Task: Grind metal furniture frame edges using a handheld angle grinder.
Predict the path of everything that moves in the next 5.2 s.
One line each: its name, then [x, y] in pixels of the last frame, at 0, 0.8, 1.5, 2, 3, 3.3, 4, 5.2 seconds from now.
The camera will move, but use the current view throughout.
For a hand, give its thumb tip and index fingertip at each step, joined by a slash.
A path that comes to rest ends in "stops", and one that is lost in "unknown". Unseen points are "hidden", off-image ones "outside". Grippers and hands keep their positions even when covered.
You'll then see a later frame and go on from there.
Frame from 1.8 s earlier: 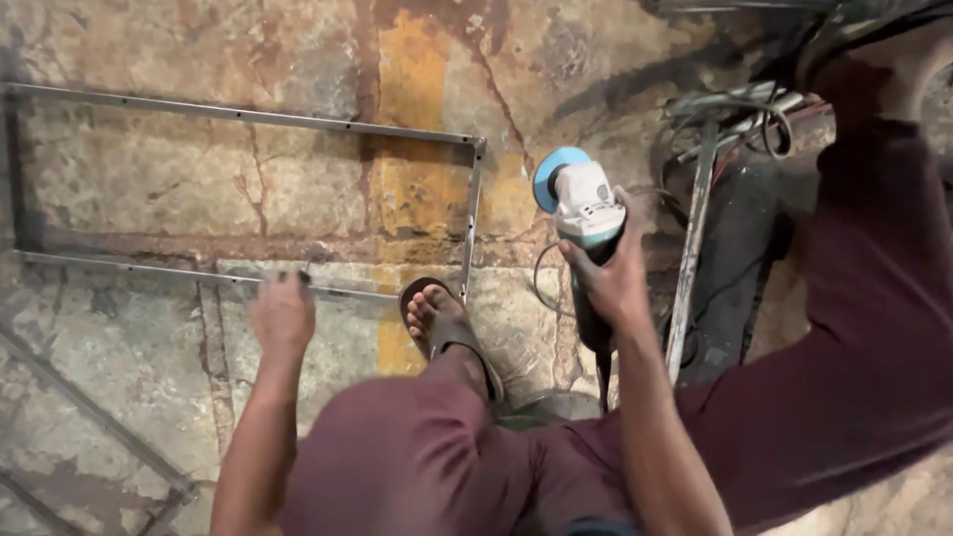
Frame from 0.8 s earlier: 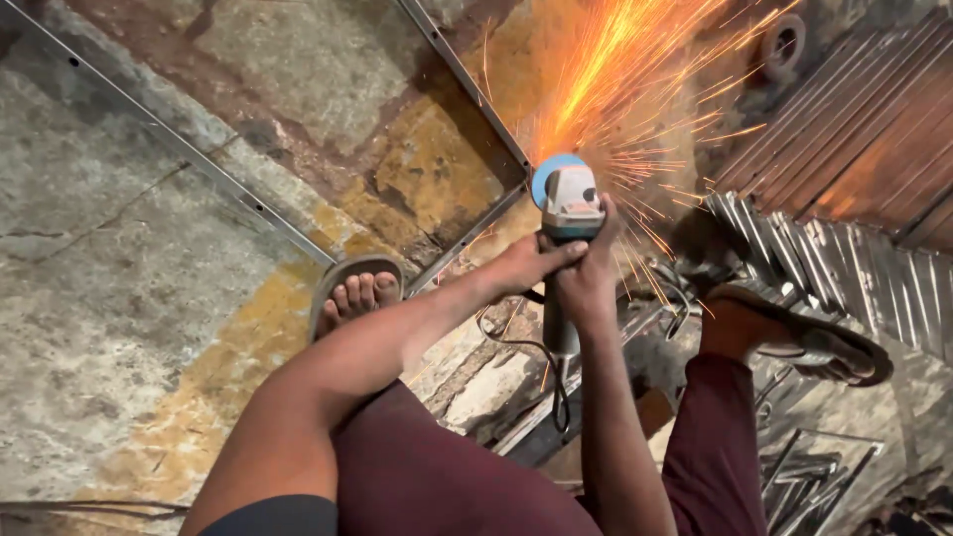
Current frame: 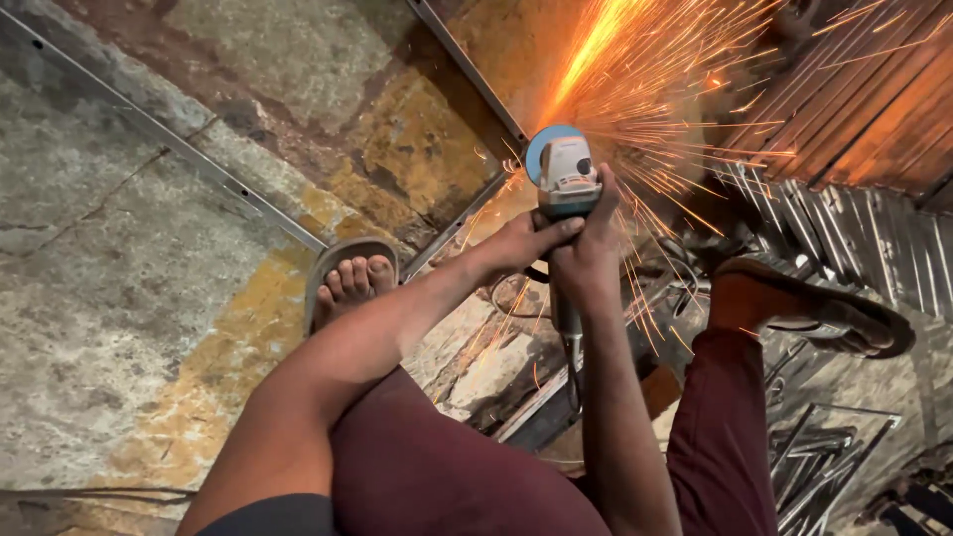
angle grinder with blue disc: [567, 203] [568, 205] [571, 207] [579, 213] [590, 214] [606, 217] [612, 214] [582, 215]
left hand: [577, 223]/[578, 231] [577, 229]/[581, 234] [578, 230]/[579, 238] [586, 239]/[576, 246] [592, 238]/[581, 232] [573, 284]/[550, 263] [686, 465]/[670, 455] [582, 238]/[573, 243]
right hand: [566, 230]/[610, 165] [555, 226]/[612, 170] [558, 230]/[607, 175] [552, 221]/[617, 180] [564, 215]/[643, 190] [585, 218]/[653, 199] [599, 213]/[655, 193] [561, 227]/[638, 193]

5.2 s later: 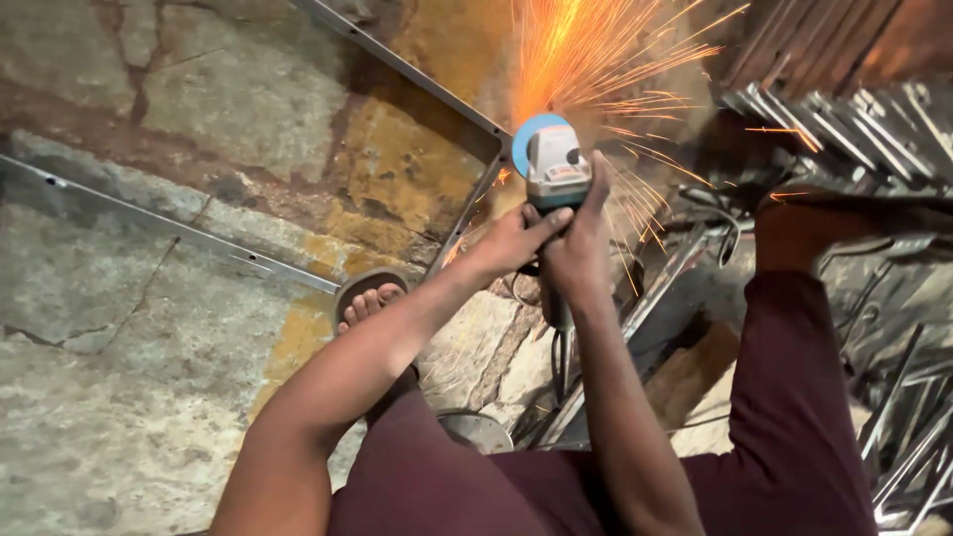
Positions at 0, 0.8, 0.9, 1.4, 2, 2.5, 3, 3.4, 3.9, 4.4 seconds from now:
angle grinder with blue disc: [557, 191] [549, 192] [542, 194] [542, 195] [544, 194] [531, 189] [532, 176] [542, 216] [539, 214] [531, 212]
left hand: [563, 214]/[562, 219] [554, 221]/[551, 225] [551, 220]/[552, 213] [549, 219]/[544, 206] [553, 219]/[542, 228] [544, 209]/[542, 221] [539, 203]/[540, 214] [558, 245]/[548, 255] [550, 244]/[563, 249] [551, 238]/[565, 214]
right hand: [532, 209]/[604, 154] [528, 214]/[600, 158] [523, 214]/[594, 156] [517, 217]/[585, 156] [515, 210]/[584, 154] [504, 207]/[568, 149] [520, 207]/[574, 141] [513, 236]/[578, 183] [534, 251]/[561, 178] [532, 239]/[553, 169]

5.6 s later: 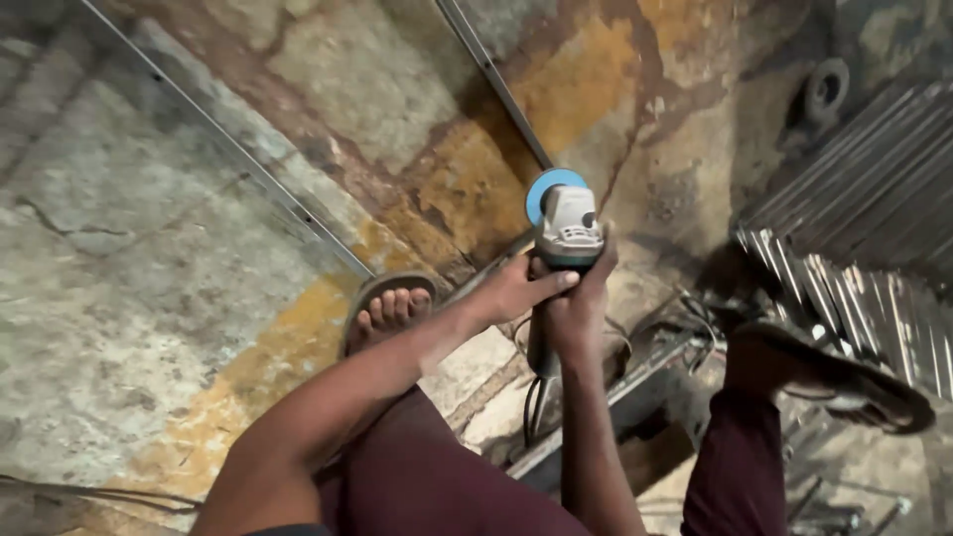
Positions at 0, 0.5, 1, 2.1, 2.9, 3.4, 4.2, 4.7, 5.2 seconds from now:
angle grinder with blue disc: [566, 253] [550, 67] [545, 71] [611, 341] [602, 320] [575, 323] [489, 45] [442, 10] [232, 12]
rectangular metal frame: [343, 127] [343, 127] [343, 127] [274, 65] [288, 48] [334, 32] [349, 99] [347, 93] [351, 113]
left hand: [571, 277]/[574, 259] [558, 92]/[560, 107] [555, 85]/[562, 100] [274, 238]/[272, 199] [478, 172]/[479, 163] [310, 174]/[290, 138] [375, 239]/[363, 225] stops
right hand: [543, 266]/[611, 225] [546, 106]/[608, 16] [541, 94]/[597, 13] [595, 350]/[649, 317] [593, 326]/[632, 303] [573, 322]/[615, 295] [462, 64]/outside [423, 30]/outside [224, 43]/outside

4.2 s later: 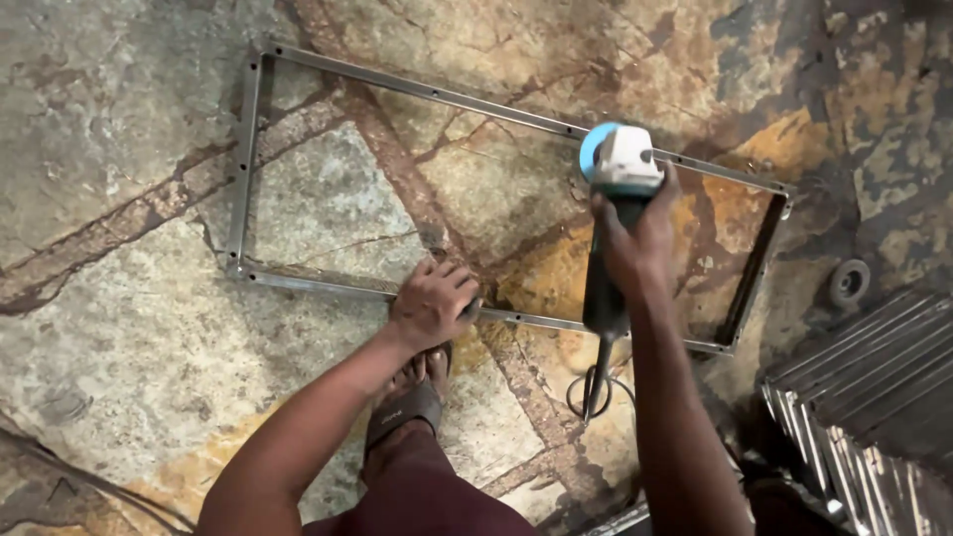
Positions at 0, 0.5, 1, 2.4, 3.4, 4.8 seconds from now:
angle grinder with blue disc: [619, 197] [592, 167] [462, 130] [623, 410] [556, 371] [592, 436]
rectangular metal frame: [499, 201] [492, 196] [488, 210] [480, 196] [490, 196] [550, 220]
left hand: [477, 307]/[470, 294] [475, 306]/[467, 292] [472, 306]/[466, 296] [457, 263]/[445, 259] [472, 312]/[475, 280] [559, 309]/[542, 288]
right hand: [598, 203]/[669, 165] [573, 174]/[634, 122] [444, 145]/[502, 80] [611, 414]/[660, 390] [540, 371]/[582, 350] [585, 449]/[610, 439]

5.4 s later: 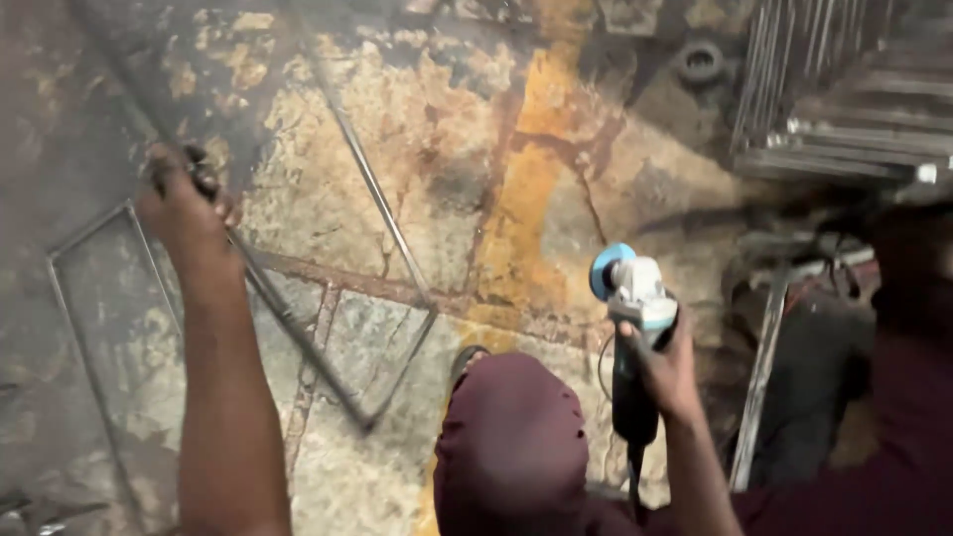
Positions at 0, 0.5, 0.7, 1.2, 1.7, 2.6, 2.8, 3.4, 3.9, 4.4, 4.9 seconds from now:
angle grinder with blue disc: [640, 320] [656, 329] [659, 329] [651, 319] [655, 317] [675, 337] [666, 333] [621, 343] [626, 363] [612, 367] [613, 368]
rectangular metal frame: [276, 194] [308, 262] [322, 283] [359, 258] [372, 234] [408, 309] [412, 340] [404, 338] stops
left hand: [160, 145]/[200, 164] [241, 196]/[251, 205] [272, 237]/[285, 241] [322, 183]/[323, 188] [375, 202]/[370, 195] [432, 386]/[421, 371] [437, 406]/[429, 392] [535, 386]/[535, 387] [646, 390]/[650, 398] [636, 391]/[641, 405] [631, 386]/[642, 392]
right hand: [624, 328]/[657, 290] [635, 339]/[681, 301] [638, 334]/[685, 294] [630, 325]/[675, 291] [636, 324]/[679, 290] [652, 342]/[700, 302] [640, 342]/[699, 299] [604, 361]/[648, 311] [614, 382]/[631, 322] [604, 388]/[616, 329] [608, 391]/[615, 329]

